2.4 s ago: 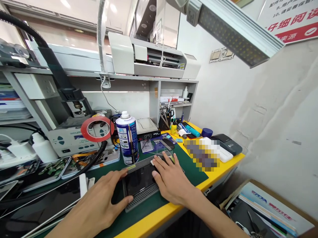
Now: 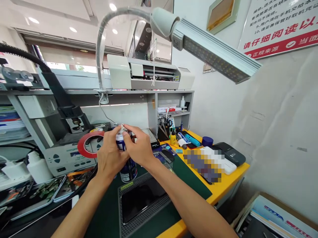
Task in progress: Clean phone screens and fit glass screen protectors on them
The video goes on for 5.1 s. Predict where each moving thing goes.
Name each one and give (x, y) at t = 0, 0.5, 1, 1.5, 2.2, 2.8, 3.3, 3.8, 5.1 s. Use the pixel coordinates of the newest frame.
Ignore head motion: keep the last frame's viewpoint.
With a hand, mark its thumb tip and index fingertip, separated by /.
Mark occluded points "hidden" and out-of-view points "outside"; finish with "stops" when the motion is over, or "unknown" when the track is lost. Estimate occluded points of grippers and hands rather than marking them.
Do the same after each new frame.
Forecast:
black smartphone: (143, 198) (143, 198) (143, 198) (143, 198) (143, 198) (143, 198) (136, 203) (134, 204) (141, 199)
small white cleaning wipe: (123, 128) (124, 129) (123, 129) (124, 126) (149, 162) (146, 186) (142, 187) (149, 180) (120, 207)
left hand: (129, 142)/(121, 126) (130, 142)/(120, 126) (129, 142)/(120, 126) (129, 143)/(119, 127) (128, 144)/(114, 125) (121, 186)/(126, 186) (123, 196)/(127, 199) (117, 194)/(126, 194) (116, 192)/(125, 192)
right hand: (125, 133)/(121, 125) (125, 134)/(121, 125) (125, 133)/(121, 125) (120, 129)/(121, 123) (146, 159)/(149, 165) (149, 171)/(141, 174) (152, 213)/(141, 189) (149, 202)/(148, 180) outside/(116, 211)

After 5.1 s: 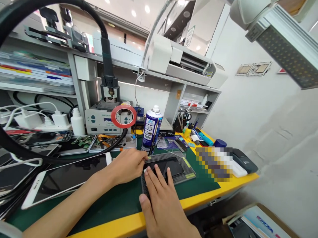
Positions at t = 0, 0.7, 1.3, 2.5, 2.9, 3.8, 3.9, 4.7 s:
black smartphone: (165, 169) (162, 170) (161, 170) (163, 169) (164, 168) (166, 162) (167, 161) (162, 156)
small white cleaning wipe: (146, 170) (177, 164) (173, 157) (179, 167) (180, 168) (181, 165) (182, 163) (181, 149)
left hand: (142, 159)/(147, 162) (144, 159)/(148, 164) (152, 166)/(150, 166) (158, 182)/(153, 162) (155, 184)/(155, 157) (163, 170)/(153, 146) (164, 167)/(152, 146) (160, 150)/(150, 156)
right hand: (140, 198)/(142, 172) (177, 183)/(174, 165) (171, 170)/(171, 157) (180, 187)/(176, 168) (180, 190)/(176, 170) (183, 178)/(179, 166) (185, 174)/(179, 163) (178, 151)/(176, 150)

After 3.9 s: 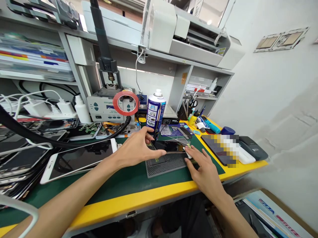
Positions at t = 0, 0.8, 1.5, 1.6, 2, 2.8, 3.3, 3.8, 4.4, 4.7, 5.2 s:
black smartphone: (170, 147) (166, 142) (166, 142) (166, 142) (166, 139) (166, 139) (165, 140) (166, 140) (165, 150) stops
small white cleaning wipe: (185, 149) (185, 136) (186, 135) (186, 135) (183, 133) (183, 132) (183, 132) (185, 134) (183, 149) (182, 151) (179, 153)
left hand: (167, 152)/(155, 132) (163, 136)/(153, 142) (161, 135)/(152, 143) (160, 133)/(152, 141) (161, 139)/(153, 148) (160, 137)/(150, 150) (159, 135)/(151, 150) (158, 136)/(153, 145) (161, 159)/(154, 144) (159, 164)/(155, 144) (154, 164)/(155, 143)
right hand: (188, 159)/(183, 149) (182, 137)/(180, 137) (181, 137)/(179, 136) (181, 136)/(178, 136) (180, 134)/(178, 134) (179, 134)/(177, 134) (179, 134)/(177, 134) (181, 136)/(178, 135) (186, 153)/(180, 150) (187, 159)/(178, 155) (183, 172)/(175, 155)

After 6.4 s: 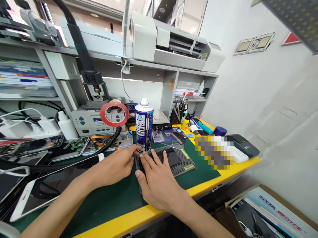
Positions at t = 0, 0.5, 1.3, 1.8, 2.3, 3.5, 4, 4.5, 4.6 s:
small white cleaning wipe: (142, 155) (171, 149) (162, 165) (180, 162) (199, 149) (199, 151) (199, 151) hidden hidden
clear glass screen protector: (164, 138) (164, 138) (164, 138) (164, 138) (164, 138) (174, 139) (173, 148) (156, 152) (155, 152)
left hand: (135, 159)/(142, 149) (148, 174)/(145, 153) (146, 175)/(146, 153) (145, 174)/(145, 152) (145, 175)/(145, 152) (146, 177)/(146, 151) (142, 176)/(140, 150) (138, 171)/(145, 155) (141, 174)/(146, 156)
right hand: (138, 173)/(139, 156) (168, 163)/(168, 150) (166, 188)/(159, 167) (184, 173)/(175, 164) (197, 149)/(195, 147) (179, 143)/(178, 137) (187, 141)/(182, 138) (171, 146)/(166, 145) (170, 147)/(166, 146)

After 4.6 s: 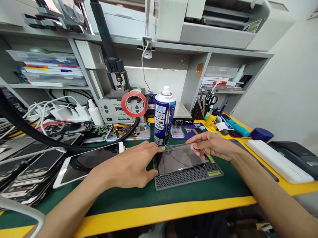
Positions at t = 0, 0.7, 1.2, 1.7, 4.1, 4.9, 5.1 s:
right hand: (193, 147)/(187, 144) (193, 148)/(188, 146) (204, 168)/(189, 147) (203, 167)/(190, 149) (203, 168)/(189, 150) (199, 162)/(188, 151) (196, 160)/(189, 152)

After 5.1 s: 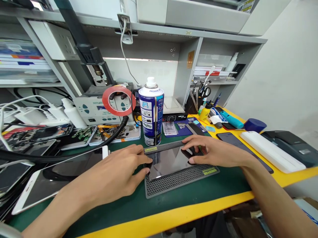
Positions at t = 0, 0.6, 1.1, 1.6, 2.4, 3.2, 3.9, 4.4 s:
black smartphone: (169, 162) (171, 161) (175, 161) (176, 163) (170, 165) (167, 168) (160, 171) (156, 171)
small white cleaning wipe: hidden hidden (231, 150) (228, 150) (185, 149) (162, 153) (156, 162) hidden
left hand: (147, 170)/(153, 162) (161, 170)/(158, 164) (166, 171)/(161, 162) (166, 176)/(160, 161) (162, 179)/(159, 163) (161, 179)/(160, 162) (160, 178)/(162, 153) (159, 178)/(161, 149)
right hand: (190, 161)/(182, 150) (192, 162)/(182, 151) (210, 120)/(204, 124) (221, 148)/(225, 152) (188, 147)/(187, 152) (170, 153)/(171, 159) (162, 162)/(158, 167) (158, 158)/(153, 162)

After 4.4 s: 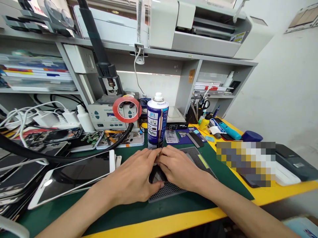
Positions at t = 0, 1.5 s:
black smartphone: (159, 176) (163, 171)
left hand: (162, 182)/(164, 155) (156, 188)/(164, 157)
right hand: (160, 164)/(156, 168) (178, 179)/(169, 186)

